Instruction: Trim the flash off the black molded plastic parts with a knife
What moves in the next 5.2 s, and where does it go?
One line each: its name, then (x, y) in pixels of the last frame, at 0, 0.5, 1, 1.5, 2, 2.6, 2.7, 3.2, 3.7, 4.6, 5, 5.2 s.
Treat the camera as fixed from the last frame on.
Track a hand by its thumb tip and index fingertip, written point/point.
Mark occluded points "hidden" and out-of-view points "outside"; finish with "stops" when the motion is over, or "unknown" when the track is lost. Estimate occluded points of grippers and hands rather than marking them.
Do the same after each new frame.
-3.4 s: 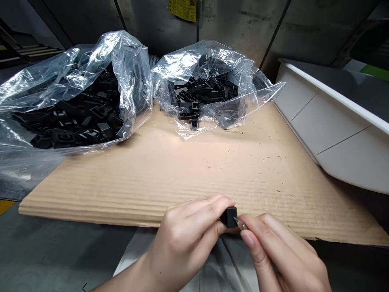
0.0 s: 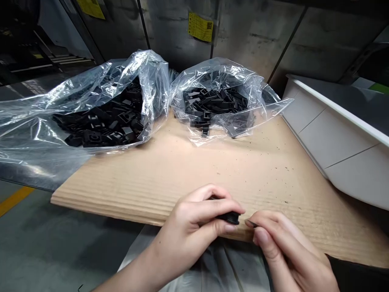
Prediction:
utility knife: (252, 224) (244, 219) (243, 226) (242, 234) (275, 234) (242, 228) (241, 225) (257, 216) (254, 238) (261, 237) (252, 227) (248, 224)
black plastic part with hooked end: (229, 217) (225, 215) (229, 219) (230, 225) (226, 216) (225, 214) (225, 215) (226, 217) (229, 222) (231, 209) (235, 209) (235, 209)
left hand: (231, 224)/(251, 219) (235, 224)/(243, 221) (236, 228)/(247, 227) (237, 235)/(249, 233) (233, 226)/(241, 218) (234, 222)/(240, 219) (235, 223)/(241, 222) (237, 228)/(243, 226) (234, 230)/(248, 225) (233, 213)/(243, 211) (230, 210)/(241, 216) (230, 210)/(241, 217)
right hand: (258, 234)/(249, 230) (245, 230)/(238, 223) unknown

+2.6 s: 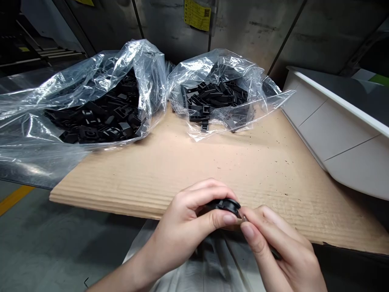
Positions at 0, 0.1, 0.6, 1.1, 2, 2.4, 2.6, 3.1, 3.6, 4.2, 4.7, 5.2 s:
utility knife: (244, 220) (243, 217) (258, 208) (256, 229) (262, 228) (253, 219) (250, 216) (258, 197) (254, 225) (243, 226) (241, 222) (251, 227)
black plastic part with hooked end: (227, 207) (227, 208) (228, 209) (232, 214) (233, 201) (237, 201) (237, 202) (238, 203) (237, 218) hidden hidden hidden
left hand: (237, 214)/(242, 211) (237, 215)/(243, 214) (239, 220)/(245, 217) (237, 222)/(251, 216) (235, 206)/(245, 204) (232, 203)/(243, 208) (232, 203)/(243, 209) (234, 205)/(245, 210) (237, 202)/(228, 227) (242, 205)/(227, 228) stops
right hand: (242, 231)/(230, 222) (242, 230)/(232, 224) (252, 217)/(249, 206) (260, 233)/(249, 233) (256, 238)/(244, 230) (252, 231)/(243, 212) (249, 228)/(240, 208) (256, 214)/(251, 199) (259, 239)/(252, 227) (251, 235)/(244, 222) (263, 236)/(246, 223) (261, 237)/(255, 235)

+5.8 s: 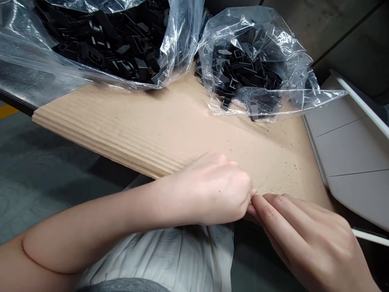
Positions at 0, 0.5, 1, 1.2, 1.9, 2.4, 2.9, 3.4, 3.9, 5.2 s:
utility knife: (365, 236) (303, 222) (264, 212) (268, 213) (280, 216) (279, 216) (286, 223) (274, 219) (293, 220) (253, 194)
black plastic part with hooked end: hidden hidden (247, 192) (246, 191) (242, 177) (243, 181) (244, 180) (244, 181) (241, 184) (239, 195)
left hand: (248, 190)/(232, 207) (251, 191)/(232, 206) (250, 178)/(236, 197) (252, 175)/(236, 195) (241, 182)/(255, 181) (232, 178)/(258, 180) (234, 179)/(255, 180) (233, 178)/(254, 180) (230, 181)/(252, 183) (226, 184)/(246, 191)
right hand: (258, 211)/(255, 209) (254, 212)/(258, 234) (268, 226)/(261, 203) (253, 223)/(253, 191) (265, 208)/(265, 185) (267, 191)/(265, 170) (264, 201)/(267, 193) (256, 196)/(257, 193) (272, 200)/(268, 202) (251, 210)/(251, 196)

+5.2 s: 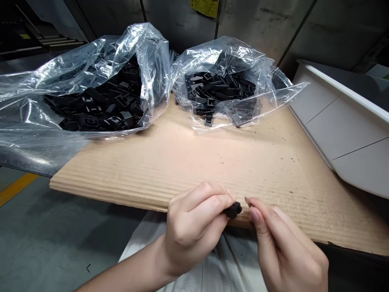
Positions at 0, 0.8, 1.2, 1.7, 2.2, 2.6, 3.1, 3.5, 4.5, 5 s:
utility knife: (249, 204) (247, 208) (258, 214) (255, 211) (246, 208) (246, 212) (234, 230) (268, 239) (268, 216) (252, 206)
black plastic part with hooked end: (233, 210) (230, 208) (224, 196) (225, 187) (231, 202) (234, 208) (233, 208) (233, 202) (226, 208) (221, 199)
left hand: (220, 201)/(238, 204) (221, 201)/(238, 204) (234, 203)/(237, 200) (226, 195)/(238, 187) (229, 192)/(240, 206) (231, 196)/(238, 219) (232, 196)/(238, 219) (230, 193)/(238, 206) (231, 214)/(231, 212) (224, 204)/(224, 196)
right hand: (253, 221)/(247, 207) (253, 218)/(242, 209) (254, 227)/(245, 213) (256, 225)/(248, 205) (251, 221)/(241, 208) (252, 221)/(246, 218) (247, 235)/(242, 247) (246, 223)/(245, 211) (264, 233)/(252, 205) unknown

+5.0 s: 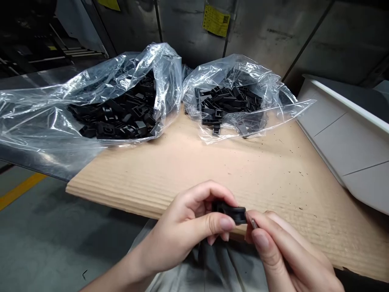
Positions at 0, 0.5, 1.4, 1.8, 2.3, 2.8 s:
utility knife: (262, 222) (244, 210) (251, 221) (267, 247) (275, 233) (312, 246)
black plastic part with hooked end: (232, 213) (232, 222) (232, 217) (236, 224) (246, 222) (246, 220)
left hand: (235, 219)/(235, 211) (237, 227)/(233, 218) (241, 230)/(239, 222) (241, 232)/(239, 221) (236, 223)/(258, 233) (243, 224)/(257, 227)

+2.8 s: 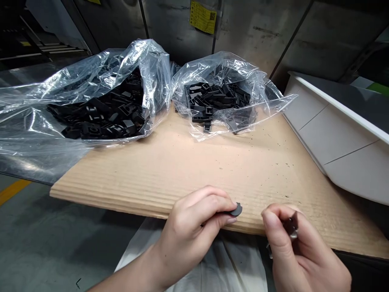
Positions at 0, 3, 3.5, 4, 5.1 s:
utility knife: (292, 227) outside (260, 152) hidden (265, 204)
black plastic sprue with molded parts: hidden (287, 159) (241, 168) (229, 183) (245, 176)
wide black molded part: hidden (251, 163) (231, 178) (204, 178) (174, 176)
right hand: (265, 216)/(263, 230) (363, 157)/(328, 150) (249, 153)/(249, 165) unknown

